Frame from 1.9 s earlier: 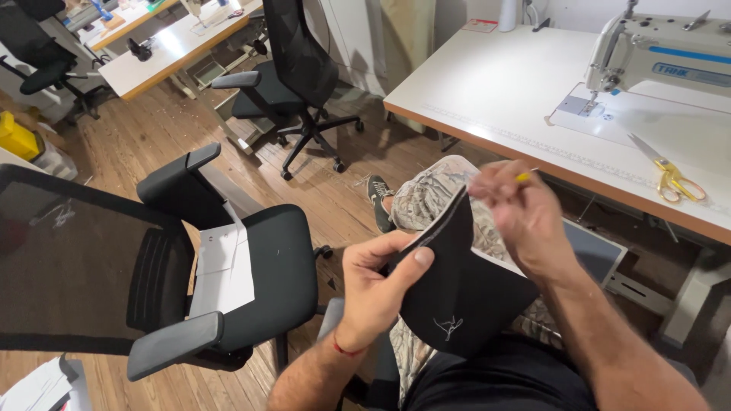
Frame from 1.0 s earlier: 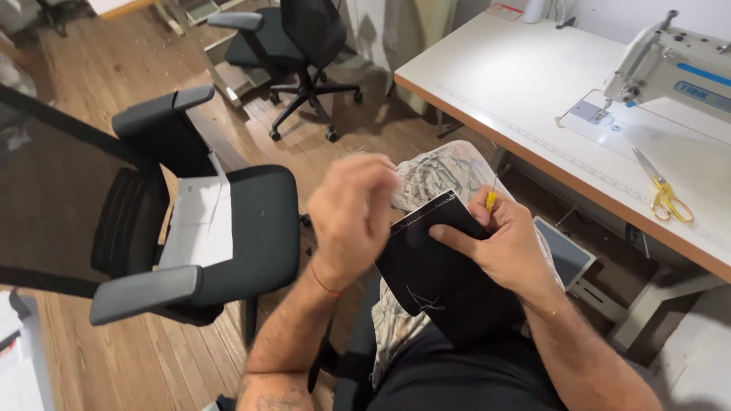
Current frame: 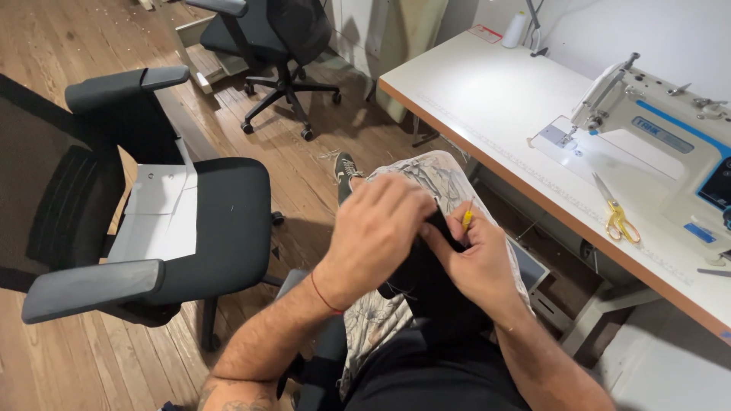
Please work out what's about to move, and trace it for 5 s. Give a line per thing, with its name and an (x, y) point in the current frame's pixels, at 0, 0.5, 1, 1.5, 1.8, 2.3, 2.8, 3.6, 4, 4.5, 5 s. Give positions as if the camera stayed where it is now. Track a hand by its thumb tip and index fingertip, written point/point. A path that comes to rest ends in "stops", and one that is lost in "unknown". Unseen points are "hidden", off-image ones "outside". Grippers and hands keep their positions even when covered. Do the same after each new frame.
black and white stitched fabric piece with eyelets: (432, 272) (418, 256) (425, 271) (429, 261) (441, 262) (440, 260) (435, 268) (440, 261) (454, 255) (455, 243) (409, 252)
yellow seam ripper: (467, 217) (471, 210) (459, 241) (505, 207) (541, 199) (534, 197) (502, 223) (534, 203) (562, 196) (568, 172) (455, 211)
left hand: (431, 207)/(429, 205) (425, 201)/(427, 198) (432, 211)/(425, 211) (388, 179)/(387, 184) (417, 204)/(415, 200) (422, 203)/(423, 202) (445, 207)/(437, 208) (412, 179)/(417, 182) (427, 214)/(418, 200) (422, 205)/(419, 216) (398, 200)/(385, 194)
right hand: (420, 228)/(456, 241) (422, 219)/(456, 236) (422, 233)/(445, 251) (436, 206)/(478, 231) (484, 197)/(518, 218) (485, 209)/(520, 220) (458, 223)/(480, 243) (485, 205)/(515, 222) (510, 194)/(543, 212) (513, 169)/(548, 181) (406, 206)/(442, 217)

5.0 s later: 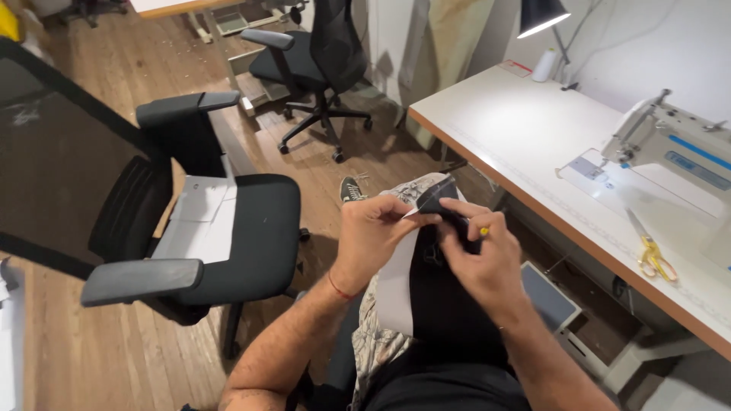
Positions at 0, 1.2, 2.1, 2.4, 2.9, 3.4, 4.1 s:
black and white stitched fabric piece with eyelets: (436, 268) (451, 279) (511, 294) (506, 298) (502, 279) (529, 266) (528, 267)
yellow seam ripper: (483, 231) (512, 191) (511, 184) (494, 190) (549, 284) (541, 294) (537, 282)
left hand: (428, 218)/(416, 211) (430, 247)/(430, 253) (483, 314)/(462, 302) (480, 307)/(471, 310) (471, 287)/(474, 287) (487, 282)/(494, 282) (503, 279)/(508, 276)
right hand: (435, 224)/(470, 236) (474, 230)/(510, 216) (485, 252)/(510, 215) (461, 241)/(488, 223) (558, 295)/(549, 278) (559, 296)/(554, 290) (548, 280)/(547, 275)

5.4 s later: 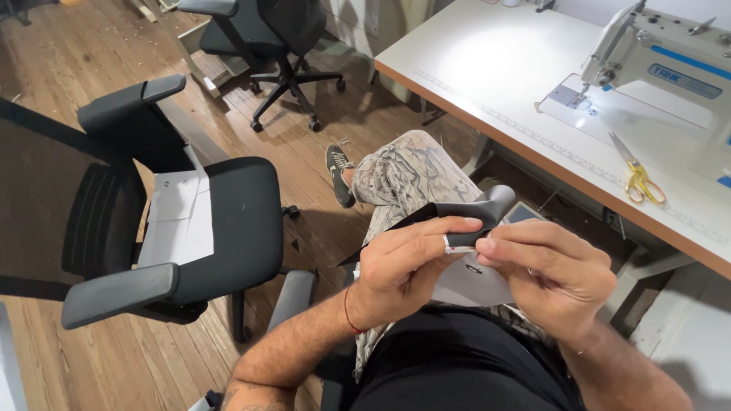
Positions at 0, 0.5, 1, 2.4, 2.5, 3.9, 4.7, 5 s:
black and white stitched fabric piece with eyelets: (468, 242) (482, 242) (474, 240) (483, 229) (485, 233) (470, 255) (454, 215) (425, 151)
yellow seam ripper: hidden hidden hidden (553, 222) (547, 237) (496, 265) (544, 219) (595, 141)
left hand: (451, 252)/(446, 254) (460, 250)/(453, 258) (455, 248)/(458, 253) (453, 233)/(447, 243) (456, 245)/(457, 242) (454, 265)/(471, 255) (439, 217)/(434, 203) (370, 128)/(362, 107)
right hand: (482, 246)/(487, 247) (493, 247)/(497, 249) (485, 250)/(490, 250) (536, 222)/(562, 224) (525, 243)/(554, 236) (500, 267)/(510, 265) (532, 223)/(549, 220) (593, 154)/(598, 137)

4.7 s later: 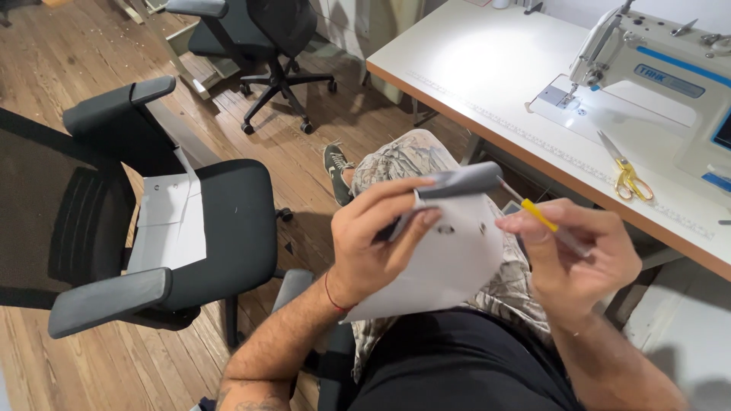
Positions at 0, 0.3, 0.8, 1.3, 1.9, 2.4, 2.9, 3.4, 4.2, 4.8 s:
black and white stitched fabric piece with eyelets: (451, 211) (420, 148) (413, 167) (415, 146) (409, 135) (409, 143) stops
yellow seam ripper: (539, 215) (587, 137) (461, 127) (438, 118) (415, 109) (405, 116) (405, 121) (462, 167) stops
left hand: (435, 214)/(430, 200) (365, 126)/(357, 105) (451, 194)/(436, 180) (430, 173)/(433, 154) (439, 156)/(440, 149) (441, 160)/(439, 154) (455, 166)/(435, 163) (441, 157)/(436, 157) stops
right hand: (528, 219)/(544, 215) (585, 150)/(590, 133) (469, 143)/(457, 129) (441, 122)/(429, 113) (424, 118)/(410, 114) (414, 123)/(402, 121) (415, 129)/(403, 128) (460, 173)/(465, 165) stops

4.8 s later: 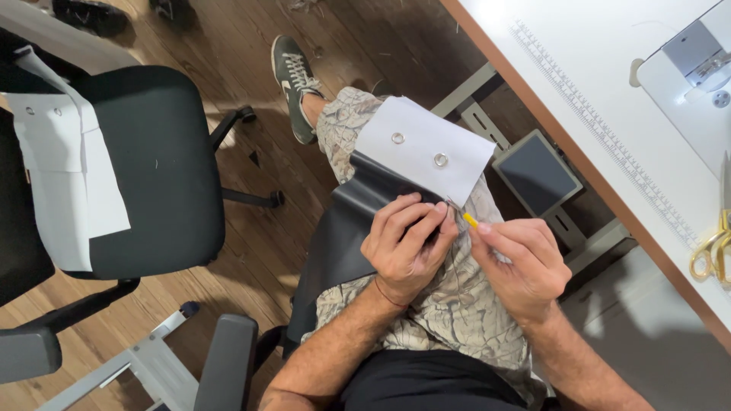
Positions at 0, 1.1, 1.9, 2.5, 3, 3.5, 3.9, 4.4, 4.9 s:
black and white stitched fabric piece with eyelets: (397, 177) (399, 178) (398, 178) (392, 178) (391, 178) (390, 179) (389, 180) (386, 180) (383, 187)
yellow seam ripper: (471, 220) (465, 214) (463, 202) (435, 211) (434, 216) (425, 208) (442, 208) (424, 206) (421, 216)
left hand: (449, 205)/(444, 209) (453, 211)/(449, 212) (437, 213)/(433, 213) (408, 207)/(403, 210) (419, 212)/(412, 217) (398, 217)/(391, 221) (414, 215)/(406, 218) (398, 223)/(404, 199) (386, 218)/(402, 204)
right hand: (470, 219)/(477, 227) (471, 215)/(470, 222) (459, 204)/(467, 197) (436, 226)/(437, 213) (433, 232)/(432, 219) (424, 225)/(425, 211) (442, 234)/(439, 208) (426, 225)/(425, 204) (421, 235)/(415, 220)

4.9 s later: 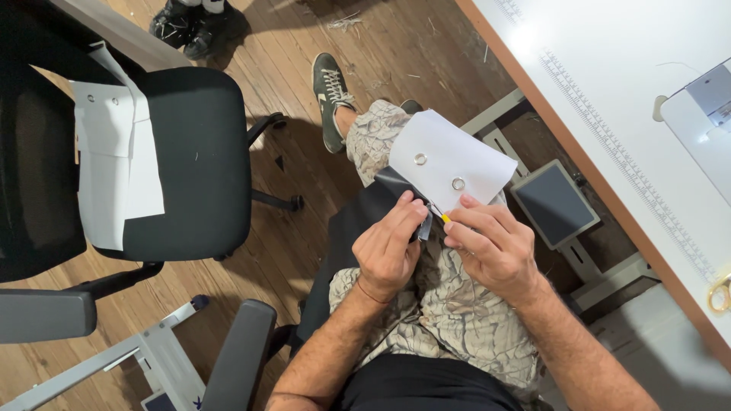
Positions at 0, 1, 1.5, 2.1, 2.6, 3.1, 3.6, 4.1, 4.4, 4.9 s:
black and white stitched fabric piece with eyelets: (413, 190) (413, 190) (416, 193) (419, 190) (417, 190) (417, 195) (407, 199) (403, 201) (399, 203) (392, 206)
yellow seam ripper: (447, 219) (439, 220) (443, 221) (487, 202) (453, 205) (442, 214) (442, 207) (430, 206) (418, 210) (415, 205)
left hand: (413, 219)/(429, 207) (416, 222)/(427, 207) (411, 233)/(426, 213) (423, 223)/(422, 216) (414, 210)/(425, 202) (392, 222)/(416, 205) (380, 232)/(393, 214) (375, 240)/(387, 213) (372, 236)/(386, 218) (352, 248)/(366, 223)
right hand: (446, 237)/(441, 223) (443, 231)/(439, 219) (444, 236)/(444, 224) (489, 218)/(484, 206) (470, 211)/(458, 204) (448, 223)/(447, 217) (449, 225)/(444, 210) (440, 212)/(435, 204) (428, 216)/(426, 209) (433, 214)/(423, 204)

